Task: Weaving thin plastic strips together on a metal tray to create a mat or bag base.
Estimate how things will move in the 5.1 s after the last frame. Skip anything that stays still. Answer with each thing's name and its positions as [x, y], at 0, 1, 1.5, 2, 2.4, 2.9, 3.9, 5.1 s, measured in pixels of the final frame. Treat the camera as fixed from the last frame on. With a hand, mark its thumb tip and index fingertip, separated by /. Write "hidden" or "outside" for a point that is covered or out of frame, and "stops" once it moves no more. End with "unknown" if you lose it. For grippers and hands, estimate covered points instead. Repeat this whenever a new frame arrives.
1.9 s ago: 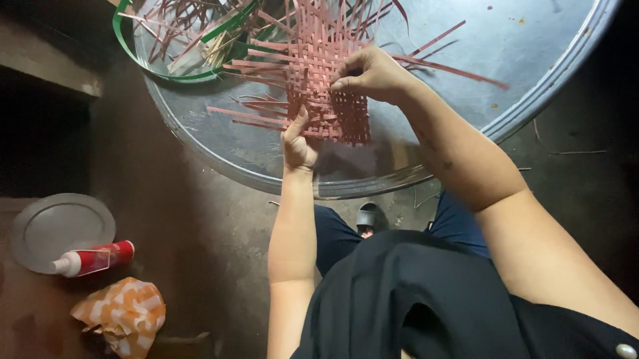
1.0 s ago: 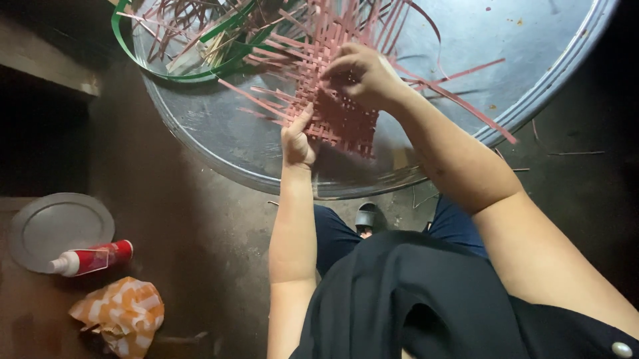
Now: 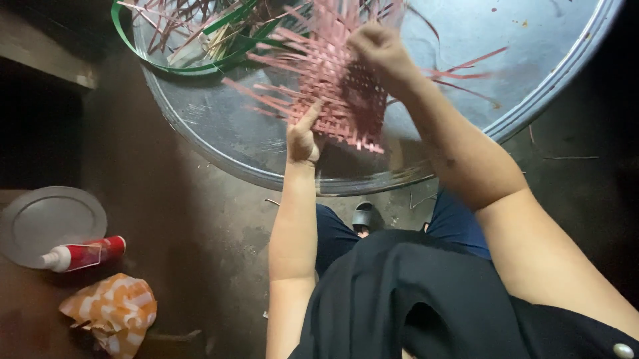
pink woven plastic strip mat: [339, 92] [310, 68] [302, 89] [305, 103] [306, 106] [304, 109] [315, 114] [309, 119]
left hand: [321, 104]/[321, 92] [284, 94]/[287, 90] [277, 123]/[273, 123] [333, 145]/[318, 126] [351, 130]/[334, 104] [351, 128]/[336, 103] [355, 150]/[353, 111] [349, 120]/[355, 119]
right hand: [348, 38]/[351, 48] [337, 64]/[333, 66] [332, 62]/[328, 74] [339, 77]/[338, 84] [345, 56]/[350, 68] [334, 84]/[344, 79] [335, 54]/[346, 60] [323, 115]/[315, 109]

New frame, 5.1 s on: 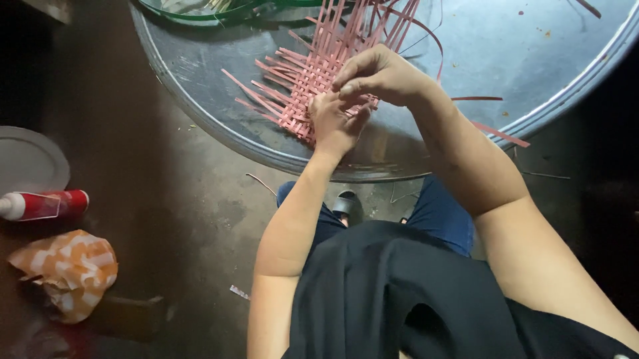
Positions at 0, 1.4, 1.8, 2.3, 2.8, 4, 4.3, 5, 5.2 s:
pink woven plastic strip mat: [327, 97] [340, 100] [337, 102] [333, 102] [318, 93] [288, 79] [269, 76] [267, 69] [266, 65]
left hand: [372, 105]/[374, 105] [355, 89]/[326, 73] [352, 89]/[334, 89] [341, 87]/[331, 89] [383, 153]/[380, 146] [316, 82]/[333, 84] [307, 90]/[283, 73] [299, 91]/[301, 89] [300, 90]/[302, 84]
right hand: [344, 94]/[336, 87] [371, 107]/[386, 91] [370, 87]/[374, 85] [357, 88]/[362, 85] [356, 61]/[368, 63] [355, 74]/[341, 71] [369, 46]/[356, 13] [318, 86]/[322, 97] [320, 87]/[325, 98]

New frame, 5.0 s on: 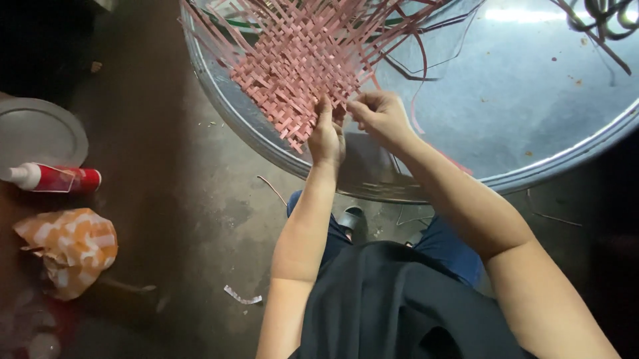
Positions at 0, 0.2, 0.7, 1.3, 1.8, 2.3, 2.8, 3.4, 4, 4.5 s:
pink woven plastic strip mat: [300, 78] [300, 73] [307, 74] [310, 78] [307, 79] [312, 77] [314, 78] [312, 75] [327, 66] [345, 68]
left hand: [326, 102]/[328, 100] [328, 101]/[329, 95] [337, 103]/[339, 95] [339, 104]/[347, 91] [333, 106]/[343, 97] [341, 104]/[356, 94] [347, 99]/[354, 88] [334, 101]/[329, 93] [352, 99]/[362, 98] [361, 107]/[354, 87]
right hand: [347, 99]/[348, 110] [348, 101]/[351, 111] [350, 100]/[351, 112] [351, 95]/[350, 107] [351, 100]/[352, 112] [345, 100]/[347, 113] [350, 95]/[351, 105] [355, 109]/[355, 113] [364, 91]/[360, 77] [384, 93]/[381, 92]

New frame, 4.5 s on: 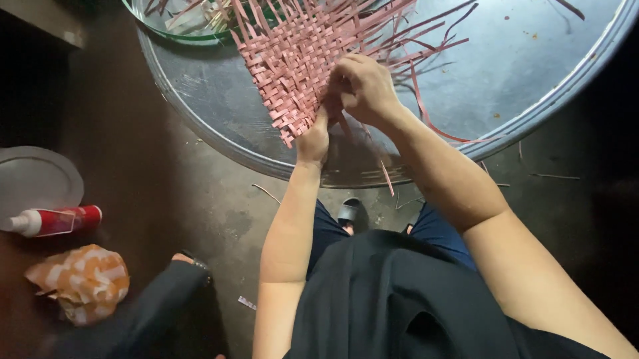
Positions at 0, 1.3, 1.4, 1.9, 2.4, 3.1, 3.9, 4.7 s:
pink woven plastic strip mat: [302, 68] [316, 70] [320, 70] [314, 73] [308, 70] [289, 72] [282, 76] [282, 73]
left hand: [325, 103]/[316, 85] [339, 115]/[338, 103] [335, 118]/[336, 112] [346, 114]/[344, 106] [337, 110]/[340, 100] [316, 122]/[315, 116] [311, 90]/[322, 94] [305, 95]/[319, 92]
right hand: [344, 87]/[339, 86] [338, 84]/[337, 77] [349, 78]/[338, 70] [334, 67]/[347, 69] [339, 58]/[339, 67] [318, 84]/[318, 89] [321, 89]/[323, 94] [314, 98]/[318, 109]

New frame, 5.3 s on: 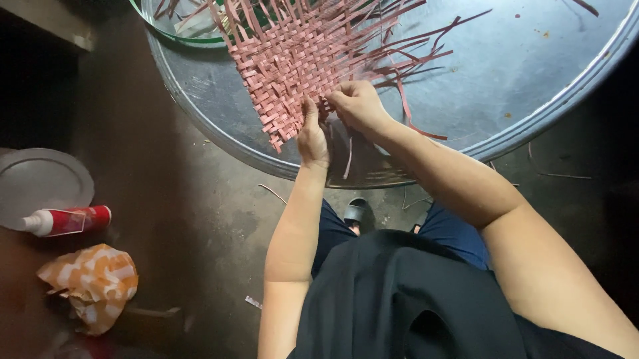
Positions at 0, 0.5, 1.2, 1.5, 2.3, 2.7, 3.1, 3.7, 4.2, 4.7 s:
left hand: [309, 103]/[320, 106] [314, 102]/[326, 103] [310, 106]/[326, 105] [314, 102]/[321, 100] [306, 103]/[325, 114] [310, 99]/[329, 109] [331, 97]/[344, 100] [308, 92]/[318, 96] [316, 94]/[325, 101] [315, 104]/[324, 107]

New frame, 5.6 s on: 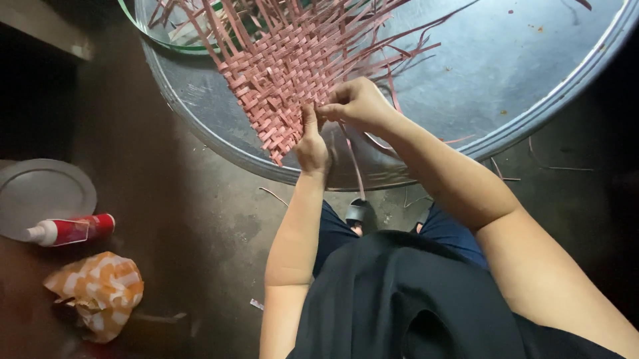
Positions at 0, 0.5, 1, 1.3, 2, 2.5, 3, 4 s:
pink woven plastic strip mat: [284, 85] [292, 83] [277, 82] [274, 81] [286, 77] [308, 75] [332, 79] [348, 84]
left hand: [311, 115]/[315, 114] [313, 100]/[321, 97] [304, 114]/[308, 113] [304, 109]/[297, 103] [316, 122]/[309, 114] [330, 106]/[332, 98] [343, 114]/[341, 97] [358, 124]/[356, 107]
right hand: [322, 110]/[326, 113] [322, 109]/[327, 113] [320, 118]/[323, 108] [326, 109]/[327, 110] [322, 101]/[327, 106] [328, 89]/[326, 80] [358, 56]/[352, 55] [398, 19]/[396, 19]

